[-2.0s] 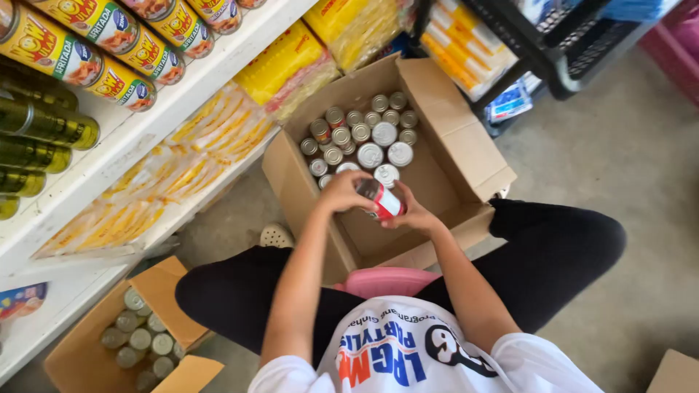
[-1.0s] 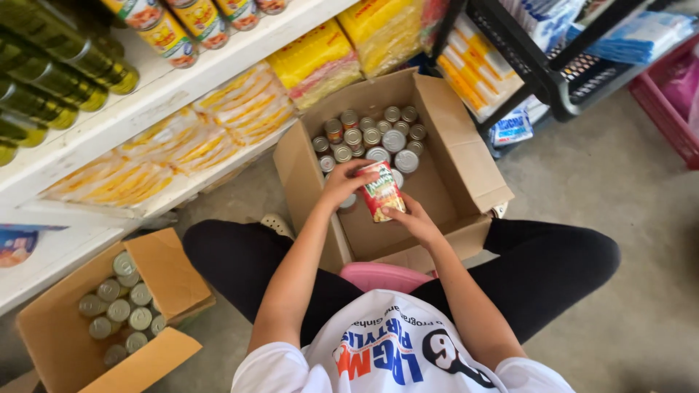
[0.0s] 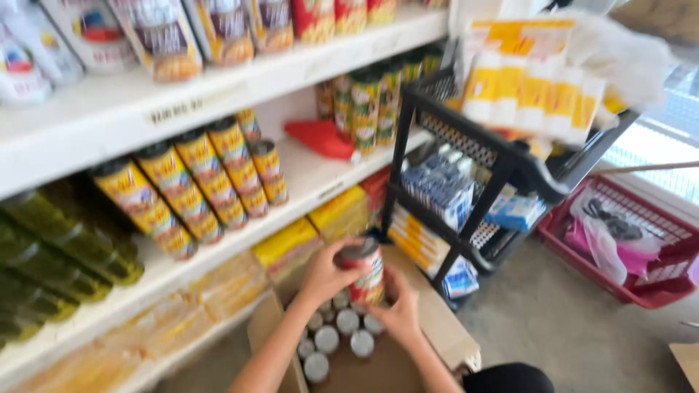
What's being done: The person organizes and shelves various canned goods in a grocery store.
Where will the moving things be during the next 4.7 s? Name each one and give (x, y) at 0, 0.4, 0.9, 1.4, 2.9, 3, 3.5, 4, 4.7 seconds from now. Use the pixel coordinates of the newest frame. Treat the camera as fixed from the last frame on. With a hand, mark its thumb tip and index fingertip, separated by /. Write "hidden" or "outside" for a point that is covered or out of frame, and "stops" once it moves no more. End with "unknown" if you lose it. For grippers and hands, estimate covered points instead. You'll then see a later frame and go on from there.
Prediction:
red Mayon can: (364, 274) (418, 46) outside outside outside (395, 21) stops
red Mayon can: (362, 344) (362, 344) (362, 344) (362, 344) (362, 344) (362, 344) (362, 344) (362, 344) (344, 331)
left hand: (368, 270)/(360, 245) (413, 79)/(430, 23) outside outside (410, 5)/outside (415, 84)/(410, 63) (333, 328)/(333, 315) outside/(330, 391) (352, 371)/(342, 340)
right hand: (357, 304)/(378, 266) (402, 82)/(439, 42) (401, 37)/(430, 4) (394, 27)/(416, 8) (388, 55)/(410, 19) (396, 63)/(422, 38) (351, 297)/(349, 284) outside/(349, 376) outside/(371, 371)

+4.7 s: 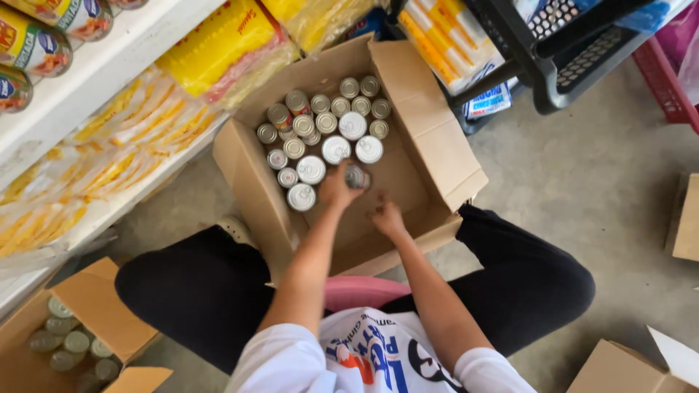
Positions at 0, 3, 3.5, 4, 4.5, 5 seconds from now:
red Mayon can: (301, 196) (301, 196) (301, 196) (301, 196) (301, 196) (317, 205)

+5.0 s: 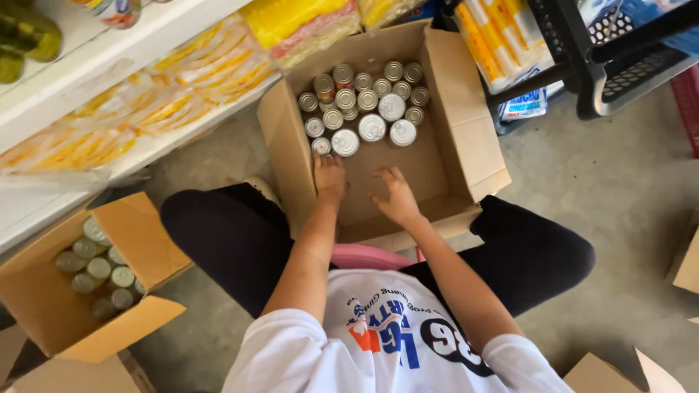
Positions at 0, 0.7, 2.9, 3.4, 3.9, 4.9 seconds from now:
red Mayon can: (336, 199) (358, 179) hidden hidden hidden hidden
right hand: (373, 195)/(375, 172) (376, 196)/(389, 157) unknown

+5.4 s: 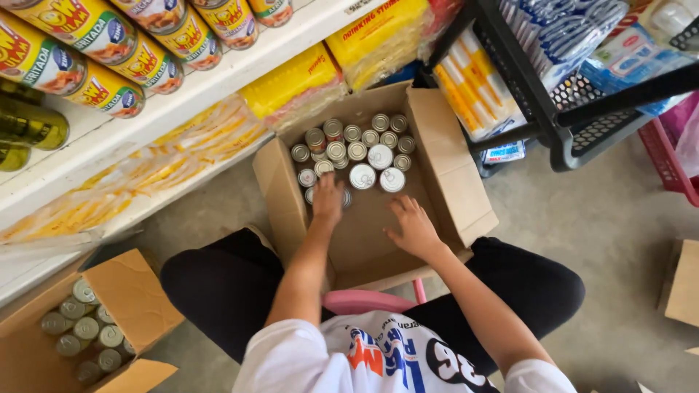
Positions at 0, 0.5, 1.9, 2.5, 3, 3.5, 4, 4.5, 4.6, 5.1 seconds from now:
red Mayon can: (340, 196) (368, 194) hidden hidden hidden hidden hidden hidden hidden hidden
left hand: (347, 202)/(343, 180) (354, 172)/(354, 164) unknown
right hand: (388, 231)/(390, 204) (378, 221)/(384, 183) unknown

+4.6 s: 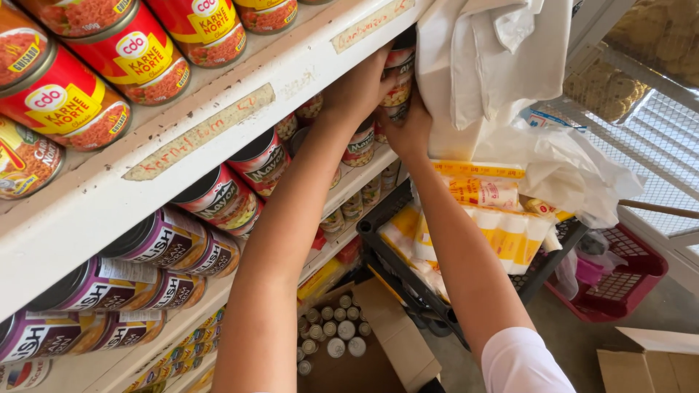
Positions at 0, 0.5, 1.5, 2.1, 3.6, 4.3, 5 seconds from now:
red Mayon can: (398, 75) (393, 76) (427, 92) stops
red Mayon can: (356, 346) (356, 346) (356, 346) (356, 346) (382, 392) (424, 149) (403, 80)
left hand: (396, 76)/(388, 35) (396, 77)/(393, 25) (380, 277)/(375, 267) outside/(350, 378) outside/(368, 376) (445, 214)/(420, 201) (423, 114)/(395, 83)
right hand: (378, 109)/(411, 74) (375, 114)/(405, 78) (394, 210)/(402, 192) (373, 384)/(373, 355) outside (405, 210)/(445, 179) (395, 177)/(419, 151)

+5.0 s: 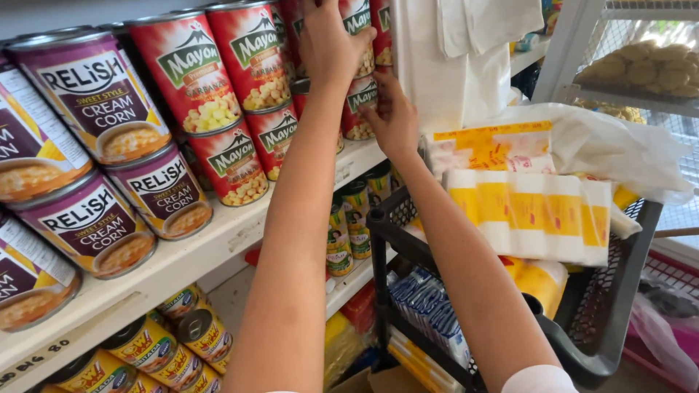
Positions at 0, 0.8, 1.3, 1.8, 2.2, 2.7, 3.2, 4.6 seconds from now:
red Mayon can: (356, 33) (356, 42) hidden hidden hidden hidden hidden (314, 43)
red Mayon can: outside outside outside outside outside outside outside (332, 94)
left hand: (370, 32)/outside (367, 50)/(335, 6) (376, 297)/(354, 274) outside outside outside outside (332, 141)/(320, 90)
right hand: (361, 112)/(377, 75) (368, 136)/(373, 97) (369, 286)/(375, 254) outside outside outside outside (313, 149)/(339, 106)

